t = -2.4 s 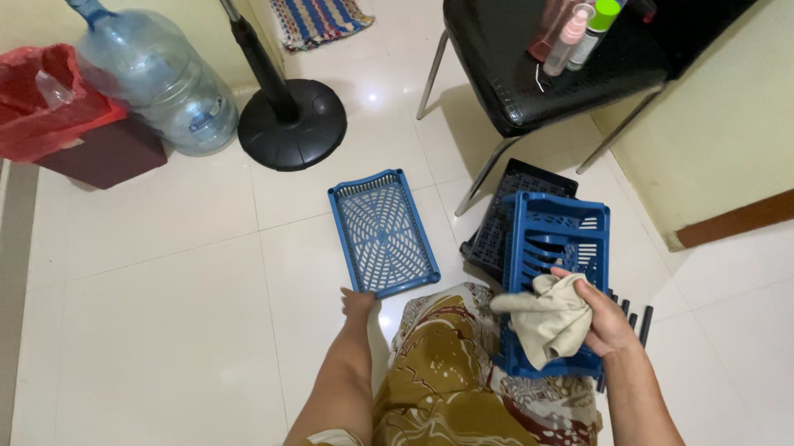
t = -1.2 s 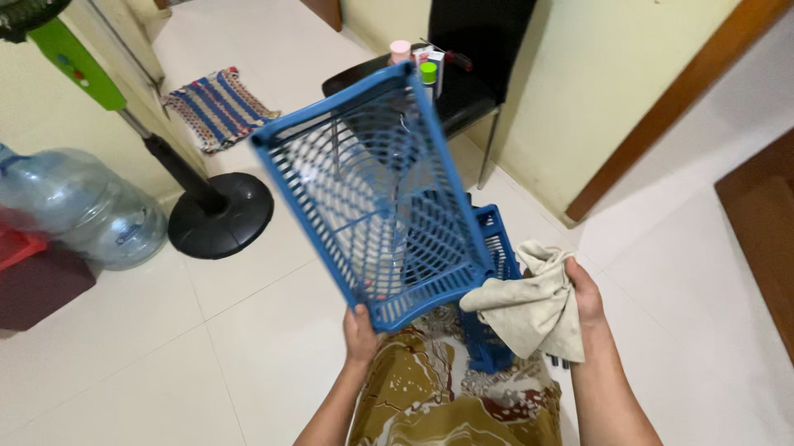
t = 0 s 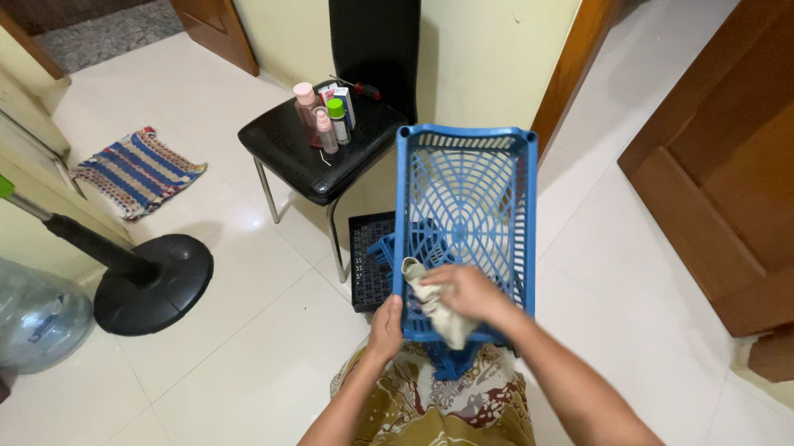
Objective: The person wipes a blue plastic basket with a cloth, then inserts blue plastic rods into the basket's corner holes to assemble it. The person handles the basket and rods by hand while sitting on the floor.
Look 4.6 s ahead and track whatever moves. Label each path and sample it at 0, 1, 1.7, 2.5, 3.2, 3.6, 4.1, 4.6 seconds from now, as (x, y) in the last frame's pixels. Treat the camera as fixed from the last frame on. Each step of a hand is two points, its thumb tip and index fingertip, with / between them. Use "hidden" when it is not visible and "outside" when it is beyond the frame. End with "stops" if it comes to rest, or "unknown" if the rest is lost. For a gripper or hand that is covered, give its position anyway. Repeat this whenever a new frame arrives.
blue plastic lattice basket: (463, 232) (480, 267) (472, 241) (495, 286) (502, 256) (497, 302) (490, 253) (473, 219)
beige cloth: (439, 306) (465, 218) (410, 292) (495, 185) (446, 283) (507, 203) (419, 303) (456, 314)
left hand: (396, 297)/(408, 300) (390, 305)/(409, 297) (382, 286)/(409, 290) (439, 325)/(428, 293) (436, 311)/(428, 283) (442, 344)/(434, 306) (401, 310)/(422, 299) (407, 281)/(437, 287)
right hand: (446, 296)/(425, 286) (490, 202)/(492, 174) (417, 315)/(403, 289) (483, 205)/(491, 187) (443, 267)/(439, 253) (513, 188)/(518, 168) (408, 317)/(404, 297) (406, 337)/(407, 313)

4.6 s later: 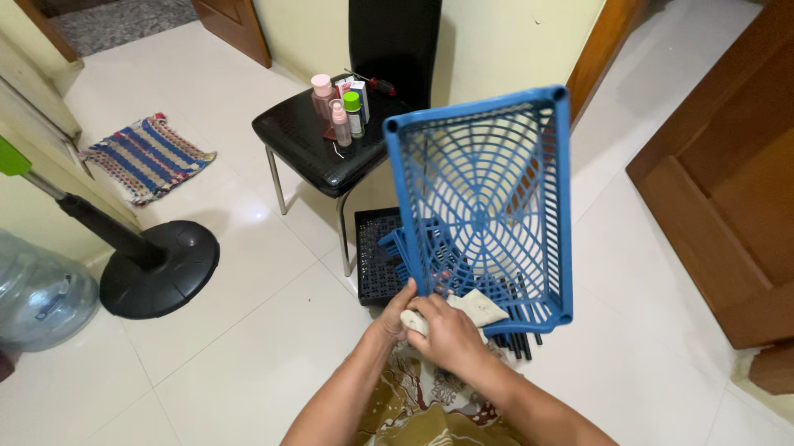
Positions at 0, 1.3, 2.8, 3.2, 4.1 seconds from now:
blue plastic lattice basket: (480, 218) (415, 192) (386, 196) (374, 196) (404, 209)
beige cloth: (462, 311) (463, 315) (458, 320) (508, 262) (482, 287)
left hand: (413, 277)/(442, 285) (445, 278)/(438, 258) (413, 290)/(407, 265) (399, 297)/(395, 273) (399, 299)/(393, 273)
right hand: (411, 332)/(413, 309) (464, 302)/(468, 279) (459, 298)/(459, 287) (519, 230)/(526, 223) (470, 261)/(464, 245)

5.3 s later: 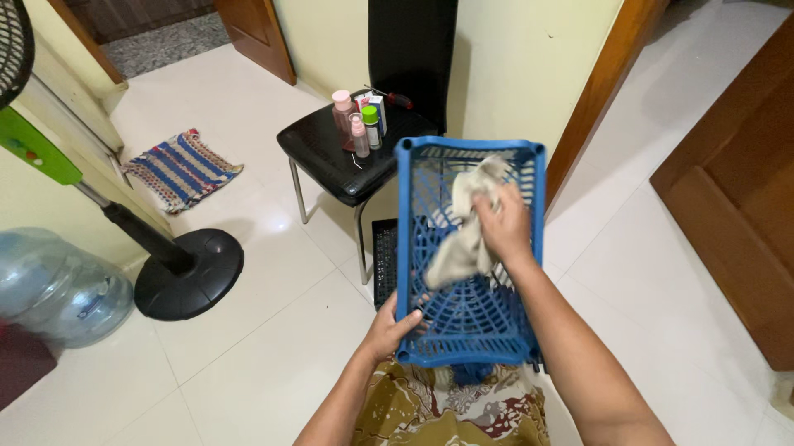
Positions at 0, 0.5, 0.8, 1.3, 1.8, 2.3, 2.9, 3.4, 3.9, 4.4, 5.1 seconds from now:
blue plastic lattice basket: (469, 254) (462, 253) (459, 260) (461, 255) (437, 239) (453, 224) (461, 208) (426, 221) (433, 212) (453, 199) (427, 210)
beige cloth: (468, 223) (417, 283) (417, 333) (462, 226) (449, 312) (496, 265) (494, 269) (496, 263) (426, 301) (541, 268) (470, 260)
left hand: (421, 311)/(412, 275) (405, 304)/(417, 291) (400, 303)/(411, 286) (413, 312)/(410, 279) (398, 296)/(395, 270) (336, 258)/(377, 227) (383, 303)/(415, 259) (371, 269)/(373, 260) (368, 259)/(383, 251) (355, 251)/(397, 249) (383, 263)/(380, 251)
right hand: (475, 199)/(479, 192) (420, 296)/(417, 280) (428, 347)/(405, 337) (469, 223)/(480, 214) (456, 300)/(462, 296) (511, 254)/(517, 235) (504, 267)/(507, 256) (507, 269)/(520, 245) (451, 342)/(413, 310) (549, 270)/(542, 259) (463, 277)/(461, 262)

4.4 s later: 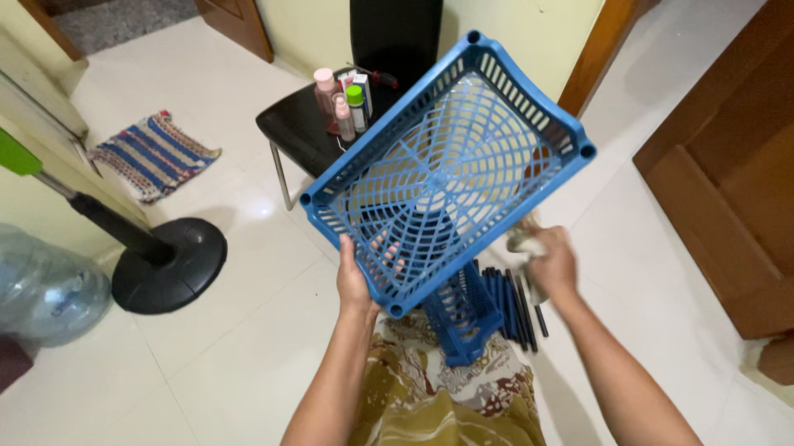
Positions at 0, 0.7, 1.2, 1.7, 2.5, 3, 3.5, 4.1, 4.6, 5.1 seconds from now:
blue plastic lattice basket: (440, 180) (414, 192) (416, 208) (418, 216) (428, 220) (433, 214) (431, 220) (445, 239) (444, 219) (457, 231)
beige cloth: (527, 248) (457, 242) (450, 247) (452, 241) (508, 225) (416, 317) (512, 229) (463, 276) (434, 247) (456, 259)
left hand: (340, 235)/(384, 233) (369, 247)/(366, 235) (363, 269)/(355, 245) (368, 274)/(362, 253) (378, 281)/(361, 242) (383, 275)/(365, 238) (381, 273)/(373, 243) (382, 274)/(370, 254) (384, 257)/(371, 240) (393, 268)/(382, 246)
right hand: (536, 250)/(528, 240) (451, 259)/(448, 244) (470, 254)/(463, 239) (459, 268)/(460, 261) (508, 234)/(504, 224) (424, 311)/(405, 290) (525, 228)/(513, 220) (455, 264)/(444, 249) (420, 266)/(414, 251) (471, 258)/(461, 250)

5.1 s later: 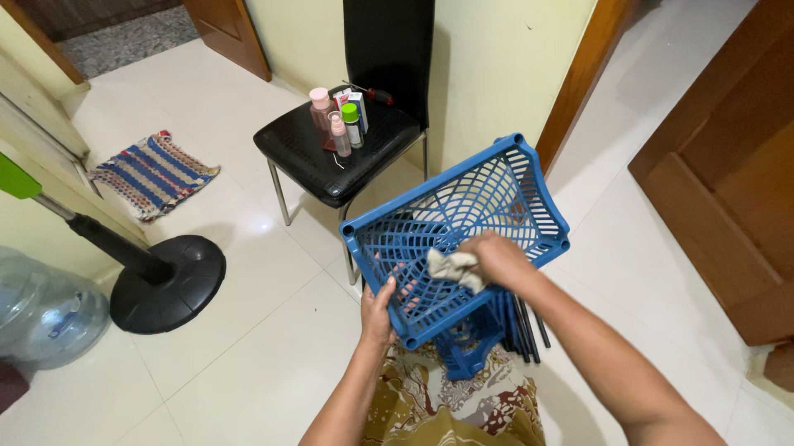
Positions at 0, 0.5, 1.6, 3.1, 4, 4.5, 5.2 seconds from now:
blue plastic lattice basket: (454, 239) (457, 241) (450, 249) (437, 231) (429, 214) (438, 220) (411, 243)
beige cloth: (454, 268) (470, 201) (447, 245) (425, 282) (428, 266) (484, 217) (480, 239)
left hand: (391, 277)/(379, 255) (387, 268)/(381, 250) (382, 268)/(380, 253) (374, 269)/(371, 253) (388, 262)/(379, 245) (396, 266)/(377, 241) (353, 270)/(351, 253)
right hand: (469, 266)/(459, 259) (469, 223)/(457, 197) (454, 249)/(442, 244) (415, 319)/(397, 311) (425, 297)/(408, 292) (478, 236)/(475, 235) (491, 276)/(472, 257)

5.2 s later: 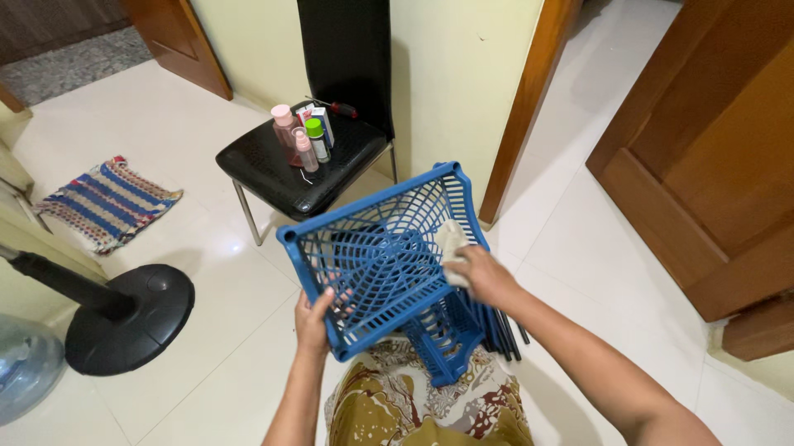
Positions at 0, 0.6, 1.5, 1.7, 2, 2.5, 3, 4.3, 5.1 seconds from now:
blue plastic lattice basket: (385, 258) (360, 233) (395, 241) (384, 242) (398, 241) (423, 252) (410, 254) (366, 234) (371, 252)
beige cloth: (452, 248) (410, 282) (384, 282) (385, 305) (413, 319) (417, 238) (410, 298) (518, 255) (471, 294)
left hand: (329, 290)/(326, 273) (357, 316)/(356, 270) (349, 279)/(367, 256) (345, 277)/(356, 256) (360, 277)/(373, 258) (364, 279)/(388, 263) (348, 274)/(376, 261) (345, 279)/(326, 256) (357, 298)/(346, 273)
right hand: (466, 283)/(446, 266) (396, 312)/(391, 293) (394, 313)/(368, 288) (412, 332)/(383, 323) (430, 331)/(399, 321) (421, 226)/(413, 188) (401, 321)/(380, 306) (528, 254)/(536, 233) (477, 275)/(463, 270)

